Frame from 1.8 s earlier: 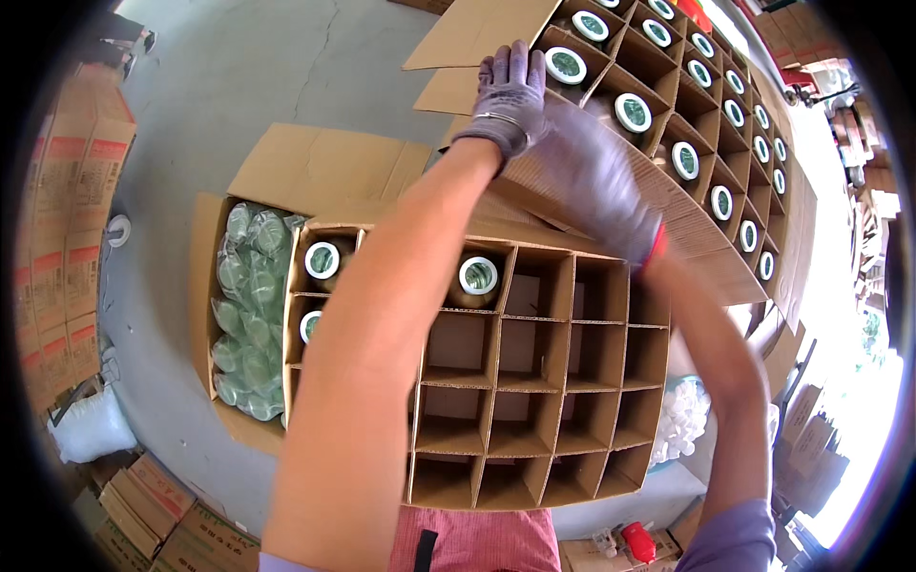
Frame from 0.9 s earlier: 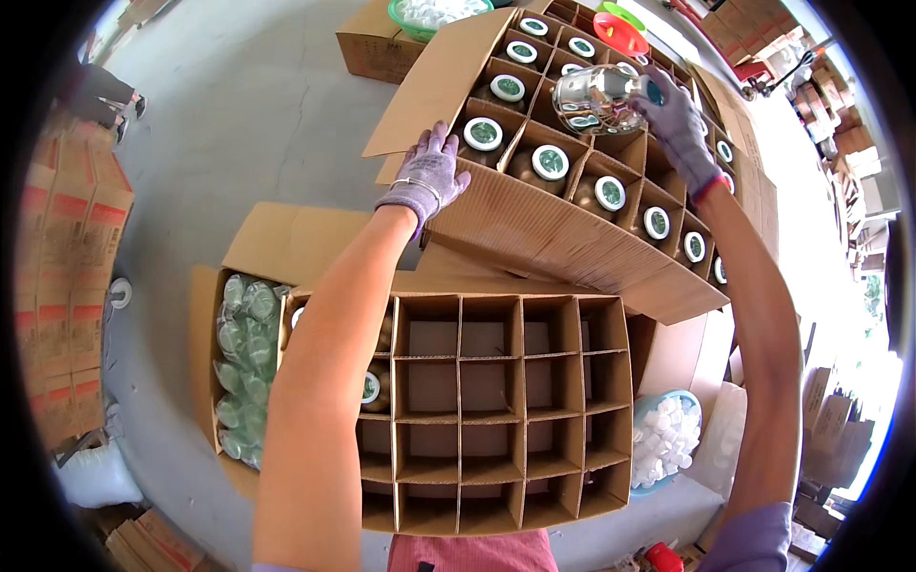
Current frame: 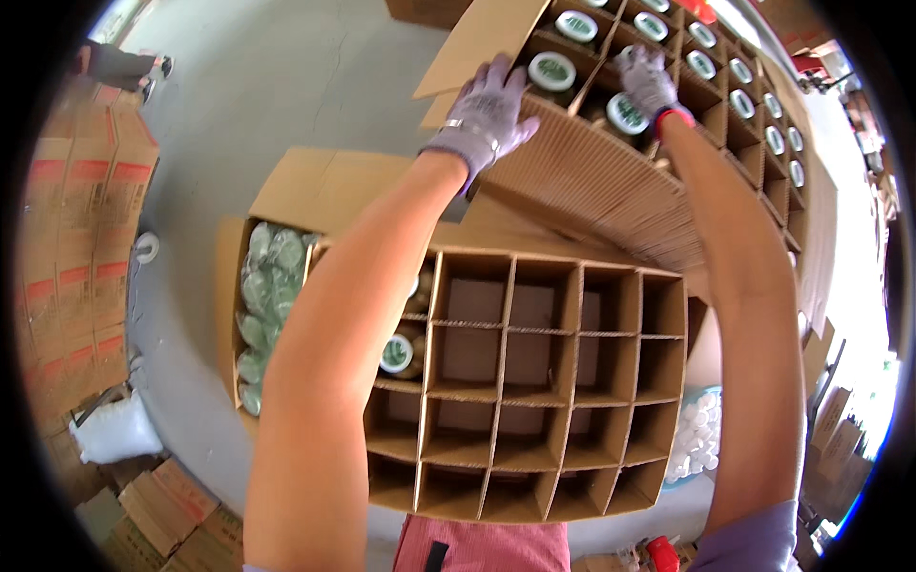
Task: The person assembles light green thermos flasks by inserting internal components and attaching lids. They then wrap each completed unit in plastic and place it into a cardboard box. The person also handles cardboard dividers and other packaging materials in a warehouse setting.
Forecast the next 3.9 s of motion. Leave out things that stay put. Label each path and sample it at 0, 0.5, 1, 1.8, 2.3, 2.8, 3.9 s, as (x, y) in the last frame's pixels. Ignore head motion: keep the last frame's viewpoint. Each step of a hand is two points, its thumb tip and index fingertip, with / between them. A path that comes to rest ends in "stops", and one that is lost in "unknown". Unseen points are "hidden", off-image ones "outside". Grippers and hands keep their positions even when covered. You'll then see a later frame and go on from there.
silver glass flask liner: (621, 71) (613, 52) stops
silver glass flask liner: (401, 353) (394, 358) (379, 368) (739, 119) (722, 126) stops
silver glass flask liner: (320, 359) (320, 359) (331, 346) (304, 343) (714, 99) (697, 90) (671, 86)
silver glass flask liner: (419, 286) (419, 286) (419, 286) (419, 286) (419, 286) hidden (383, 287)
silver glass flask liner: (321, 302) (321, 302) (321, 302) hidden hidden hidden (330, 280)
left hand: (534, 121)/(519, 71) (385, 228)/(386, 194) (341, 359)/(323, 320) (249, 387)/(206, 343) (641, 76)/(605, 45) (685, 85)/(677, 44) (339, 299)/(322, 262)
right hand: (612, 59)/(632, 44) (415, 371)/(393, 353) (385, 381)/(366, 357) (752, 101)/(758, 87) (694, 163)/(717, 139) (694, 162)/(717, 140) (387, 295)/(384, 287)

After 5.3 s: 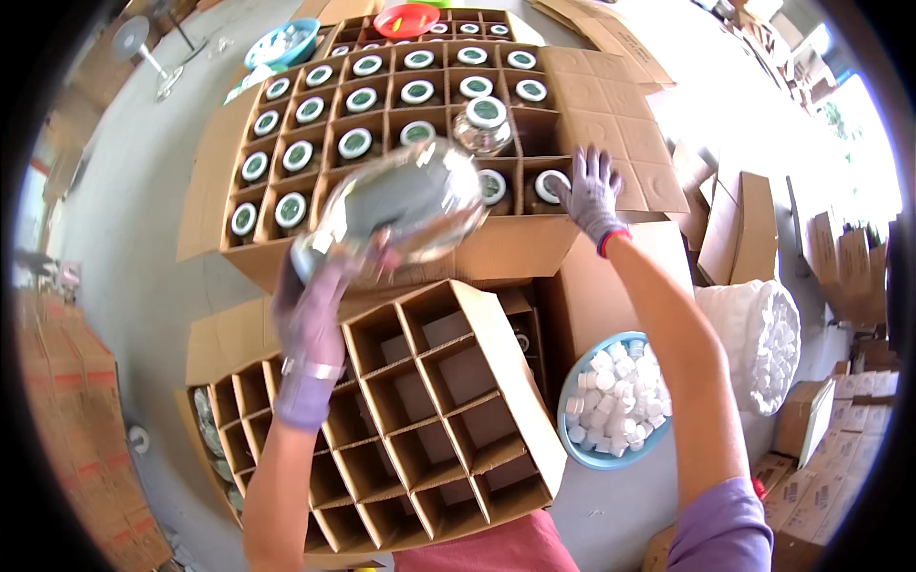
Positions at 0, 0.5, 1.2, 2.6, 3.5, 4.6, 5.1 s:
silver glass flask liner: (396, 209) (544, 112) (547, 130) (548, 140) hidden hidden hidden
cardboard box with divider grid: (394, 422) (394, 422) (394, 422) (387, 425) (494, 405) (866, 264) (862, 285)
left hand: (333, 273)/(320, 248) (520, 98)/(516, 79) (548, 139)/(539, 99) (371, 552)/(365, 547) unknown
right hand: (551, 179)/(576, 144) (539, 192)/(574, 169) (543, 196)/(578, 168) (537, 546)/(542, 534) outside unknown

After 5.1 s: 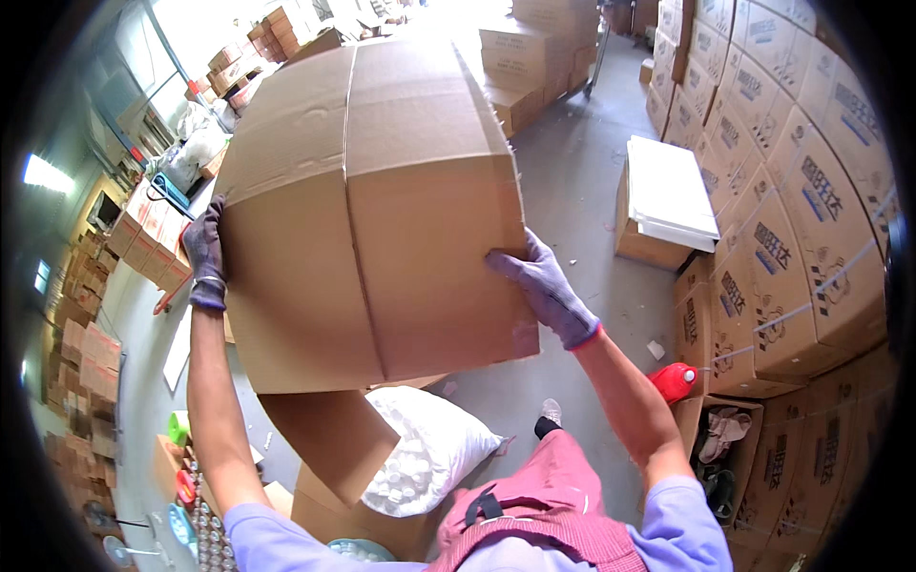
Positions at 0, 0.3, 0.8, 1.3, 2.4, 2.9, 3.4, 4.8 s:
cardboard box with divider grid: (372, 222) (376, 220) (410, 260) (373, 254) (392, 269) (417, 319) (413, 291) (432, 330)
white foam sheet: hidden hidden hidden (401, 220) (497, 222) (520, 212) (495, 223) (502, 231)
left hand: (213, 206)/(222, 201) (260, 210)/(254, 207) (430, 298)/(418, 272) (375, 243)/(367, 235) (413, 272)/(397, 277) (426, 363)/(428, 367) (391, 277)/(391, 279) (431, 376)/(427, 381)
right hand: (492, 257)/(490, 225) (460, 237)/(458, 232) (442, 228)/(442, 231) (388, 244)/(391, 241) (561, 202)/(559, 198) (558, 239)/(561, 232) (535, 223)/(531, 225) (540, 216)/(540, 215)

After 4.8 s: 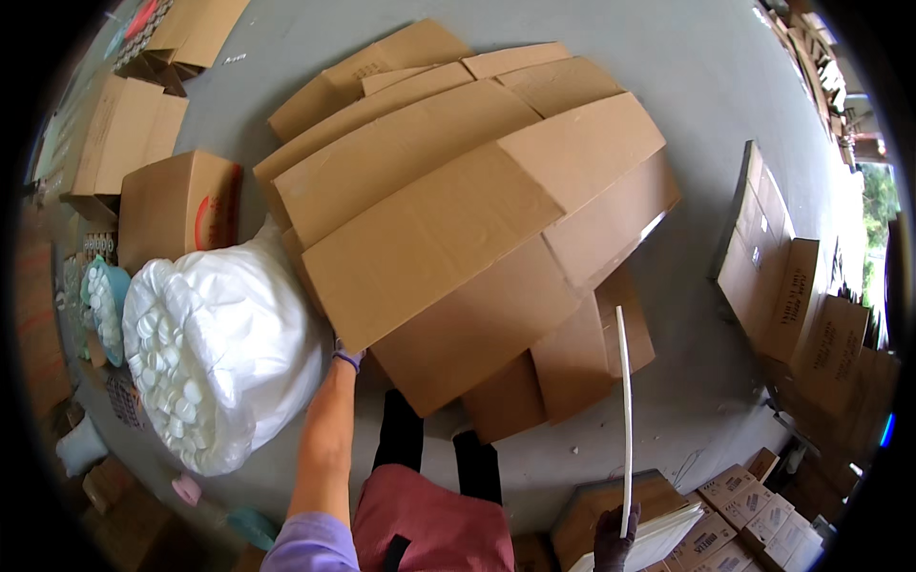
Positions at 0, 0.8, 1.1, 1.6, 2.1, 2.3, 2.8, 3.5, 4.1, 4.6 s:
cardboard box with divider grid: (472, 243) (481, 242) (477, 250) (472, 248) (516, 190) (513, 117) (475, 173) stops
white foam sheet: (625, 422) (624, 424) (624, 404) (585, 383) (689, 337) (805, 365) (781, 323) (711, 473) outside outside
left hand: (365, 316)/(359, 303) (348, 332)/(338, 322) (355, 331)/(359, 324) (398, 356)/(394, 327) (482, 274)/(490, 264) (781, 392)/(745, 285) (689, 446)/(689, 433) (464, 549)/(458, 540) outside outside
right hand: (625, 515)/(629, 506) (624, 509)/(615, 503) (627, 503)/(630, 490) (505, 380)/(547, 373) (648, 340)/(665, 327) (774, 326)/(763, 300) (780, 412)/(780, 391) (745, 480)/(745, 472) outside/(669, 558) outside

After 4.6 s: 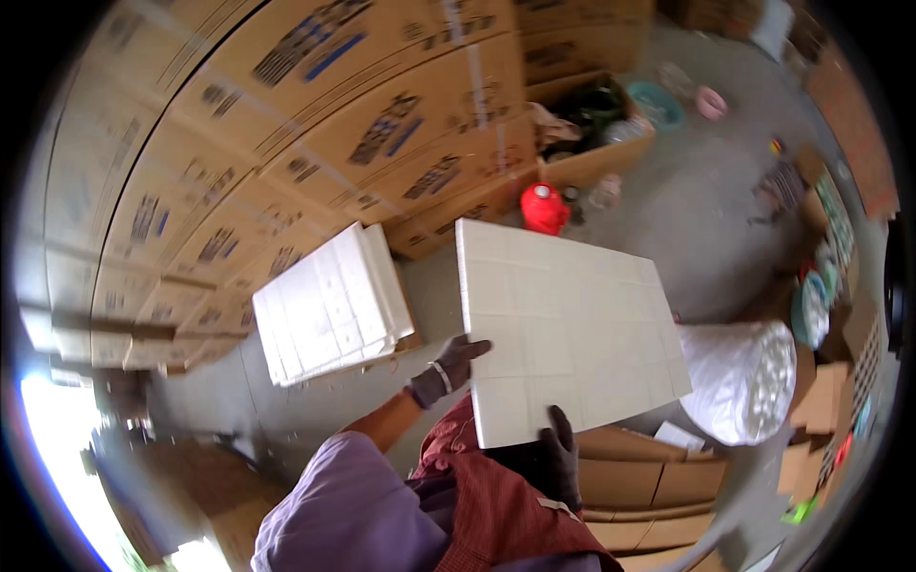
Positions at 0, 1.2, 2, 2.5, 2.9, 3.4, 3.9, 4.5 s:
white foam sheet: (565, 332) (318, 312) (382, 286) stops
left hand: (487, 347)/(492, 340) (245, 346)/(235, 354) (439, 358)/(436, 357) (595, 320)/(588, 320) (694, 321)/(688, 323) (632, 321)/(627, 324) (664, 315)/(657, 315) (679, 180)/(678, 186)
right hand: (524, 449)/(537, 438) (472, 449)/(481, 447) (576, 480)/(570, 475) (600, 487)/(595, 481) (631, 491)/(626, 487) (687, 462)/(683, 458) (703, 446)/(697, 445) (766, 311)/(757, 312)

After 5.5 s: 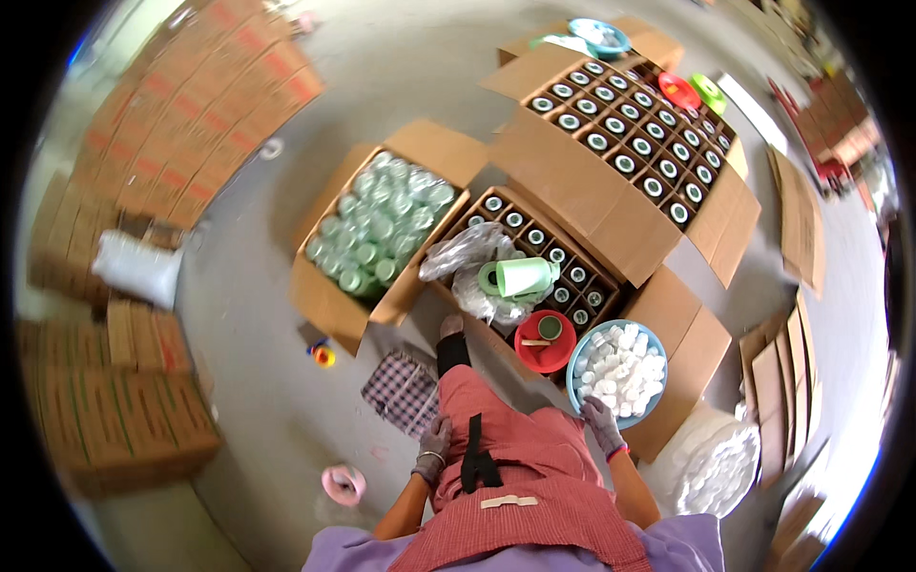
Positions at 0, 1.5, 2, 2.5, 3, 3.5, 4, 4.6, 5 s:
light green thermos flask: (525, 276) (453, 319) (437, 344) (442, 291) (451, 287) (444, 278) (440, 266) (443, 275) (443, 276)
small knife with pale handle: (535, 343) (535, 343) (535, 343) (531, 346) (525, 347) (441, 335) (434, 334) (423, 352) (416, 352)
left hand: (448, 421)/(448, 416) (420, 328)/(431, 318) (413, 362)/(443, 332) (431, 319)/(442, 294) (444, 316)/(452, 297) (440, 323)/(440, 313) (435, 319)/(429, 317) (434, 325)/(427, 309) (438, 327)/(427, 309)
right hand: (585, 405)/(582, 399) (420, 355)/(468, 344) (438, 363)/(455, 343) (539, 344)/(550, 349) (514, 355)/(526, 349) (437, 351)/(443, 346) (429, 351)/(435, 345) (422, 342)/(416, 351) (419, 341)/(403, 339)

